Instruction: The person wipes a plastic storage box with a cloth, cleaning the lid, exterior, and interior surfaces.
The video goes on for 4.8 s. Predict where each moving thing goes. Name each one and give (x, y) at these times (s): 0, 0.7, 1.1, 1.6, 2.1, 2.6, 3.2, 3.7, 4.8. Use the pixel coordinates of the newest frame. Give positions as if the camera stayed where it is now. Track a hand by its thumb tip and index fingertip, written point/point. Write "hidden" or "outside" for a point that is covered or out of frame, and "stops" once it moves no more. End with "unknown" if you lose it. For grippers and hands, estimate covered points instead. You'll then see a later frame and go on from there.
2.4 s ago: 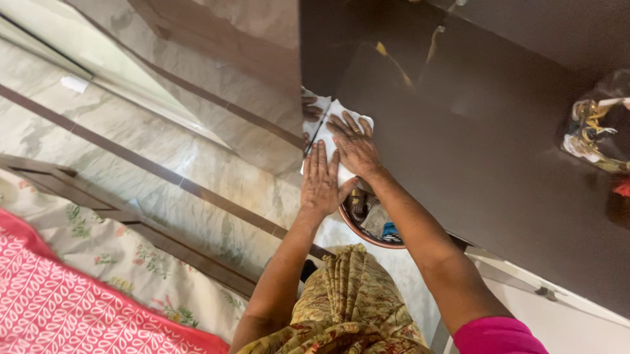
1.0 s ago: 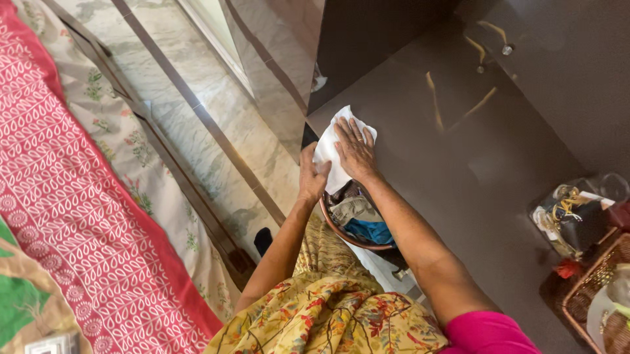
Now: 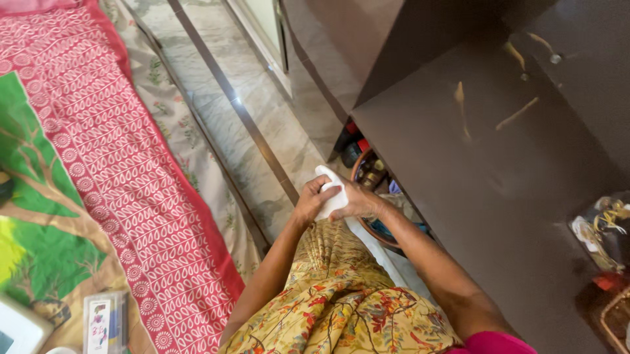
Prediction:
white cleaning cloth: (332, 193) (280, 190) (283, 175) (275, 195) (226, 236) (172, 292) (129, 326) (129, 316) (141, 324)
clear plastic box with floral label: (104, 324) (104, 324) (104, 324) (104, 324) (104, 324) (104, 324) (104, 324) outside outside
left hand: (338, 189)/(337, 189) (273, 187)/(262, 164) (269, 189)/(252, 170) (276, 199)/(233, 194) (220, 241)/(211, 234) (166, 301)/(159, 293) (97, 346)/(106, 339) (94, 335)/(53, 350) (110, 344)/outside
right hand: (330, 222)/(323, 170) (299, 194)/(277, 158) (292, 168)/(276, 147) (280, 184)/(261, 179) (241, 206)/(221, 213) (174, 294)/(165, 286) (132, 324)/(123, 315) (132, 314)/(127, 306) (137, 334)/(142, 332)

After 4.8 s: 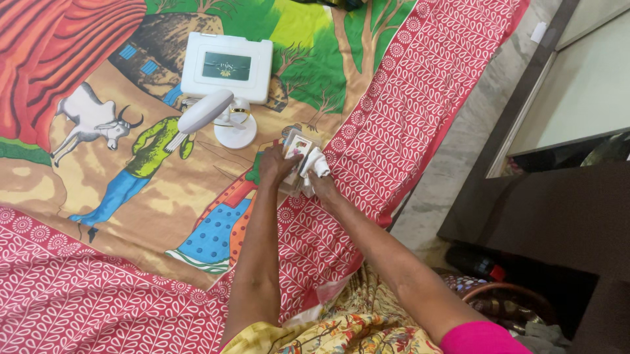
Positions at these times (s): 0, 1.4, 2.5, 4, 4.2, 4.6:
white cleaning cloth: (315, 167) (529, 275) (567, 319) outside outside outside
clear plastic box with floral label: (296, 159) (460, 244) (540, 257) (564, 307) (572, 306) (561, 321)
left hand: (301, 157)/(283, 151) (461, 285)/(456, 234) (516, 241)/(546, 260) (560, 334)/(592, 290) (557, 334)/(597, 291) (535, 339)/(592, 307)
right hand: (309, 170)/(307, 169) (518, 289)/(544, 269) (522, 330)/(559, 308) outside (561, 349)/outside (568, 346)/(619, 349)

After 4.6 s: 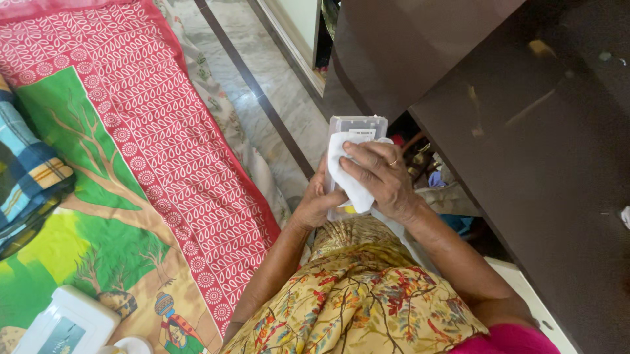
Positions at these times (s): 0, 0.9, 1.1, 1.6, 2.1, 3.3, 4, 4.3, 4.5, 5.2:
white cleaning cloth: (351, 169) (370, 154) (359, 179) (362, 202) (416, 169) (412, 186) (403, 178) (452, 168) (463, 166) (433, 190)
clear plastic box with floral label: (354, 165) (358, 173) (359, 161) (364, 153) (393, 187) (380, 189) (375, 187) (392, 179) (385, 179) (387, 181)
left hand: (346, 197)/(341, 146) (353, 195)/(347, 151) (335, 167)/(347, 140) (334, 159)/(354, 133) (385, 204)/(389, 167) (389, 202)/(391, 173) (383, 201)/(381, 171) (385, 199)/(379, 166) (380, 191)/(375, 154) (380, 182)/(382, 159)
right hand: (346, 184)/(342, 161) (359, 168)/(367, 141) (346, 196)/(351, 170) (359, 214)/(353, 196) (404, 183)/(417, 159) (400, 196)/(414, 172) (393, 193)/(405, 165) (446, 171)/(458, 152) (460, 170)/(480, 144) (423, 196)/(432, 175)

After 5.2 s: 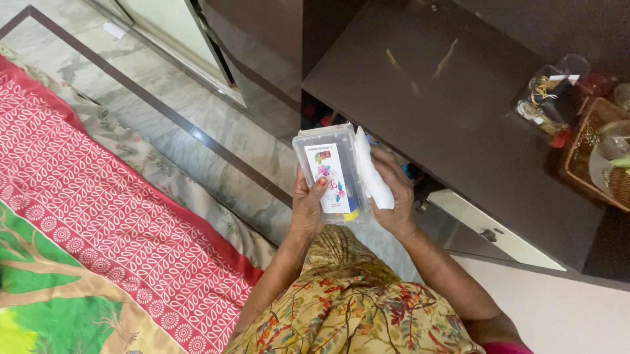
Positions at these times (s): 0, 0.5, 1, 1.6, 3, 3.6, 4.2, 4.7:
white cleaning cloth: (371, 169) (358, 182) (368, 159) (362, 195) (365, 177) (320, 162) (340, 166) (385, 111)
clear plastic box with floral label: (330, 174) (316, 172) (326, 179) (311, 167) (318, 173) (281, 155) (283, 150) (325, 116)
left hand: (324, 178)/(319, 155) (313, 176)/(313, 155) (321, 181)/(318, 158) (303, 169)/(305, 154) (314, 175)/(307, 159) (277, 156)/(272, 138) (268, 154)/(270, 131) (279, 142)/(283, 108)
right hand: (365, 178)/(365, 156) (344, 194)/(351, 173) (353, 155)/(353, 136) (348, 193)/(350, 176) (357, 186)/(360, 176) (312, 177)/(315, 152) (323, 180)/(333, 163) (373, 125)/(378, 107)

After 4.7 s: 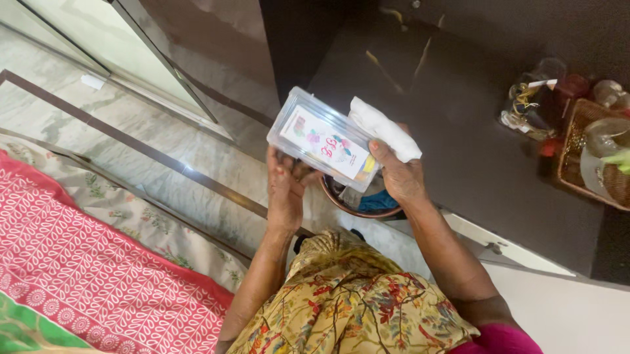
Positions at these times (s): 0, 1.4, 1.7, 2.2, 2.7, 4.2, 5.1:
white cleaning cloth: (385, 129) (329, 135) (343, 113) (295, 159) (324, 138) (361, 111) (344, 121)
clear plastic box with floral label: (325, 140) (315, 118) (311, 124) (312, 124) (303, 143) (330, 137) (294, 154)
left hand: (283, 172)/(282, 136) (290, 142)/(291, 131) (293, 145)/(287, 134) (295, 172)/(279, 147) (294, 187)/(278, 159) (321, 151)/(286, 123) (284, 180)/(254, 157)
right hand: (374, 144)/(377, 126) (321, 163)/(317, 134) (337, 157)/(334, 113) (292, 209)/(267, 170) (302, 180)/(293, 142) (348, 120)/(352, 92) (346, 133)/(343, 110)

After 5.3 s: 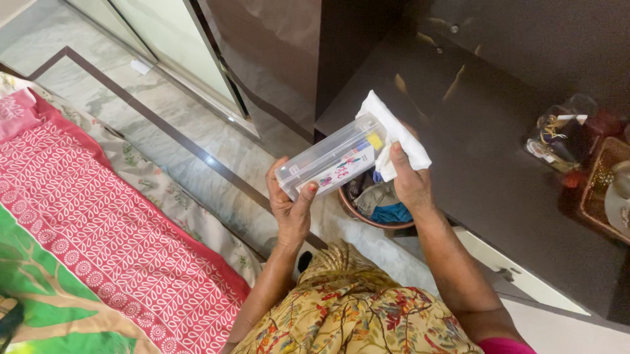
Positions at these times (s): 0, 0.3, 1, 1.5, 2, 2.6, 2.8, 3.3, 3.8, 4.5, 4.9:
white cleaning cloth: (394, 135) (395, 135) (365, 160) (382, 144) (359, 153) (346, 164) (355, 175) (341, 171) (336, 143) (326, 169) (330, 135)
clear plastic box with floral label: (332, 159) (334, 157) (344, 192) (326, 168) (329, 163) (305, 149) (313, 153) (324, 148) stops
left hand: (312, 184)/(286, 160) (316, 185)/(295, 163) (342, 195)/(332, 167) (315, 163)/(316, 149) (322, 156)/(311, 130) (296, 145)/(281, 123) (301, 147)/(282, 125) (302, 153)/(289, 126) (306, 156)/(296, 130) (279, 158)/(292, 123) (298, 156)/(294, 127)
right hand: (395, 144)/(390, 123) (389, 149)/(387, 124) (363, 171)/(358, 148) (383, 153)/(384, 133) (348, 174)/(356, 133) (340, 178)/(336, 146) (342, 197)/(348, 158) (334, 211)/(325, 173) (329, 195)/(319, 145) (325, 215)/(308, 177) (321, 197)/(309, 134)

